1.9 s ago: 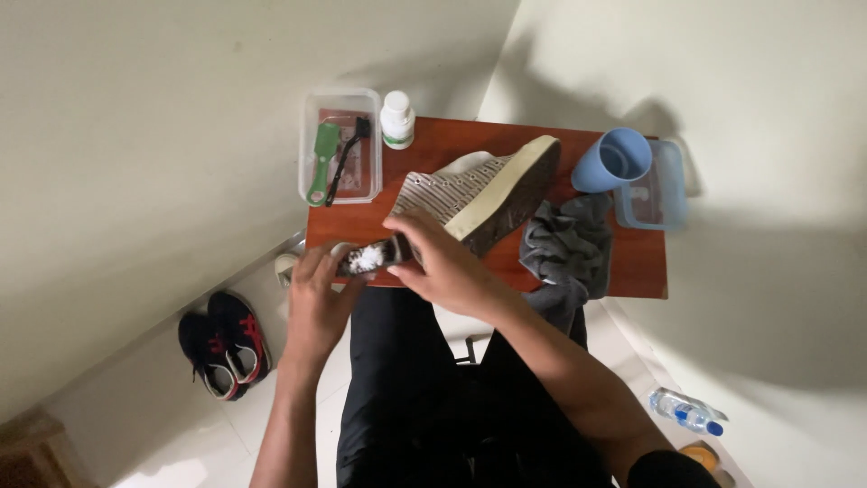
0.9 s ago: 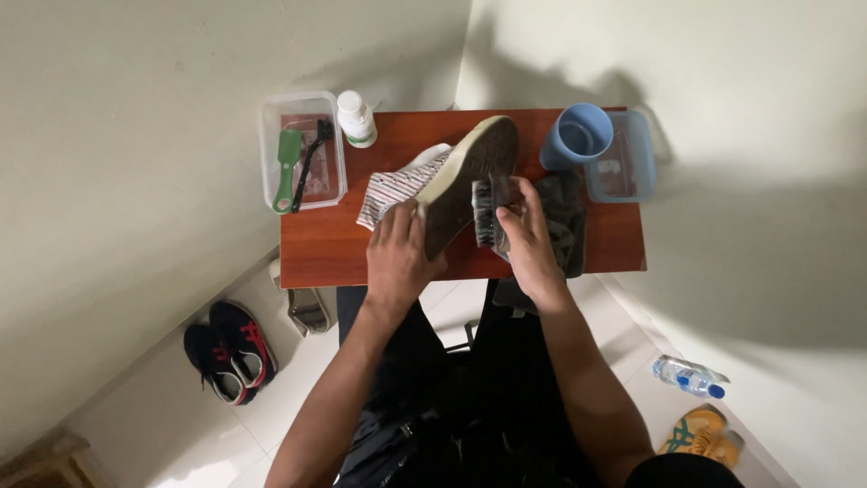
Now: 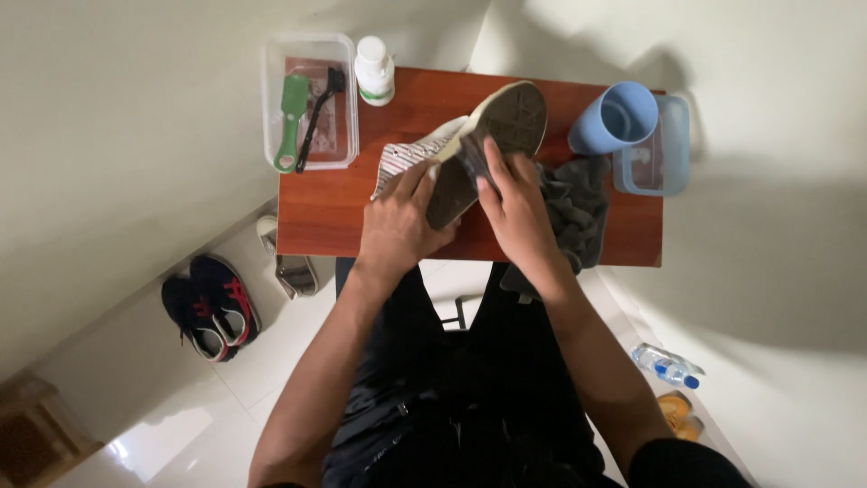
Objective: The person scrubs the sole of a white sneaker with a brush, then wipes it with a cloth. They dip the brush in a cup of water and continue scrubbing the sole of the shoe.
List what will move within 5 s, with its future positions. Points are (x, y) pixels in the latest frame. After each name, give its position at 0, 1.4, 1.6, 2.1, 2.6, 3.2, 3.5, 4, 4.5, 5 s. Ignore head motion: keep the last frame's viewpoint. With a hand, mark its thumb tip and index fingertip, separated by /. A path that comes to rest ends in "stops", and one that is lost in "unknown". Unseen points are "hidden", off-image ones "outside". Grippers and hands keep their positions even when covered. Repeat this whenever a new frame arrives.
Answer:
dark block scrubbing brush: (482, 167) (470, 176) (462, 166) (470, 166) (460, 165) (475, 169) (476, 166) (463, 179) (470, 197) (485, 195)
right hand: (480, 181)/(486, 137) (468, 193)/(470, 152) (459, 183)/(460, 142) (471, 176)/(471, 132) (455, 180)/(458, 134) (473, 183)/(479, 141) (473, 179)/(478, 137) (462, 200)/(462, 160) (468, 215)/(470, 173) (483, 209)/(490, 166)

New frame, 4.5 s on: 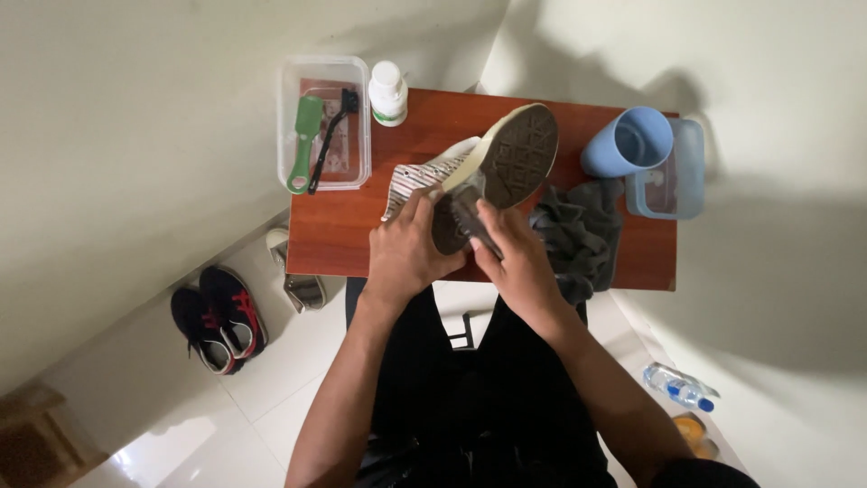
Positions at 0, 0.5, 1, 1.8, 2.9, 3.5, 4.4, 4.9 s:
dark block scrubbing brush: (475, 222) (491, 221) (462, 184) (490, 217) (498, 223) (494, 214) (483, 218) (482, 220)
right hand: (473, 240)/(476, 199) (489, 235)/(496, 192) (459, 201)/(461, 160) (488, 239)/(496, 197) (497, 247)/(507, 204) (496, 236)/(504, 194) (481, 234)/(488, 190) (482, 239)/(489, 193)

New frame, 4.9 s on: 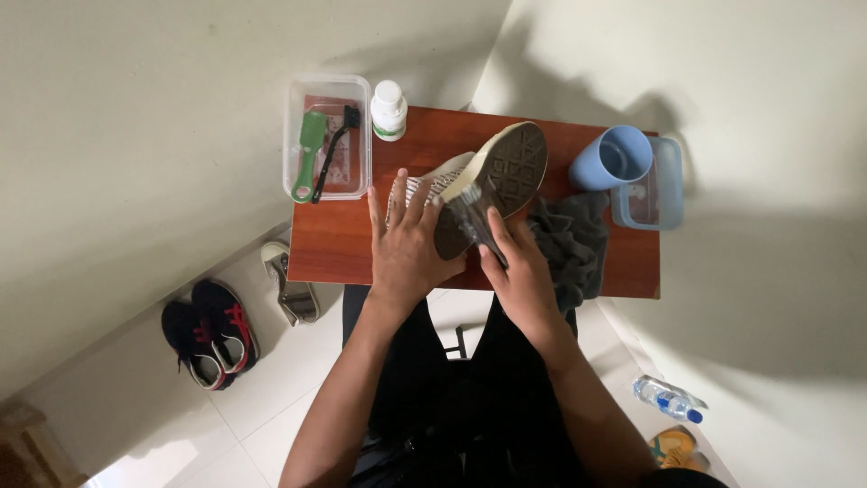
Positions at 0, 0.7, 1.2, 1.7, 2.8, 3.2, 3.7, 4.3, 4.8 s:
dark block scrubbing brush: (481, 226) (489, 231) (479, 202) (478, 195) (482, 220) (485, 233) (475, 215) (468, 213) (473, 201)
right hand: (481, 244)/(488, 201) (492, 256)/(500, 211) (475, 217)/(480, 174) (475, 209)/(482, 167) (480, 233)/(487, 188) (487, 254)/(493, 212) (469, 231)/(477, 187) (463, 227)/(469, 185) (468, 217)/(475, 176)

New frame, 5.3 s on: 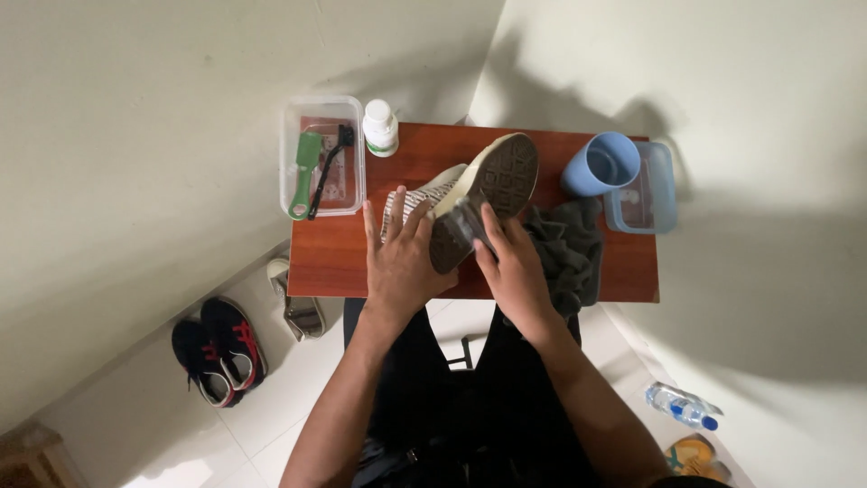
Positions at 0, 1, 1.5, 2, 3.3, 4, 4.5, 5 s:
dark block scrubbing brush: (477, 228) (485, 235) (467, 217) (454, 218) (464, 222) (464, 214) (480, 232) (490, 237)
right hand: (475, 239)/(481, 197) (489, 257)/(492, 216) (466, 232)/(469, 192) (453, 234)/(456, 191) (461, 238)/(468, 196) (462, 229)/(467, 189) (481, 247)/(489, 206) (493, 260)/(498, 221)

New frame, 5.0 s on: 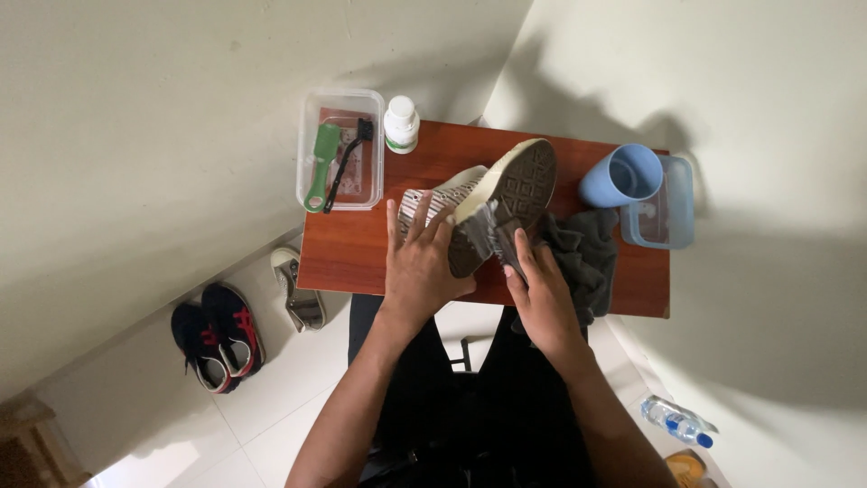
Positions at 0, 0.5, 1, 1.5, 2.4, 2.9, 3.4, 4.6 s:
dark block scrubbing brush: (508, 243) (499, 241) (491, 224) (489, 212) (497, 243) (477, 227) (480, 214) (492, 240)
right hand: (509, 267)/(517, 227) (503, 266)/(513, 220) (489, 240)/(499, 196) (485, 229)/(493, 187) (503, 270)/(511, 229) (475, 244)/(481, 201) (479, 230)/(485, 190) (491, 258)/(505, 213)

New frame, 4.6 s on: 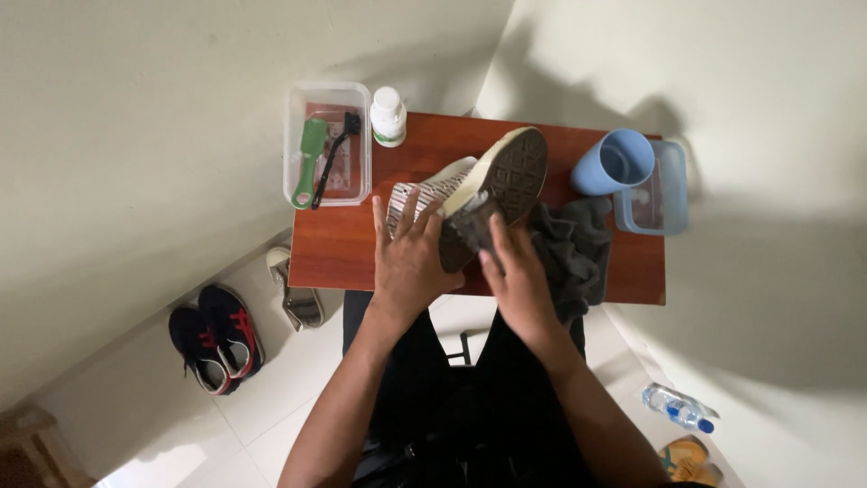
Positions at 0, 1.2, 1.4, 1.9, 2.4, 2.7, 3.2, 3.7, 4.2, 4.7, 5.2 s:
dark block scrubbing brush: (481, 232) (465, 213) (483, 235) (476, 205) (487, 222) (478, 209) (477, 215) (485, 235) (480, 236) (479, 226) (478, 209)
right hand: (480, 250)/(492, 204) (462, 230)/(467, 187) (486, 259)/(493, 215) (473, 221)/(480, 177) (487, 234)/(496, 192) (477, 224)/(482, 182) (475, 230)/(481, 188) (488, 264)/(497, 221) (482, 266)/(491, 223) (476, 245)/(483, 202) (477, 223)/(483, 180)

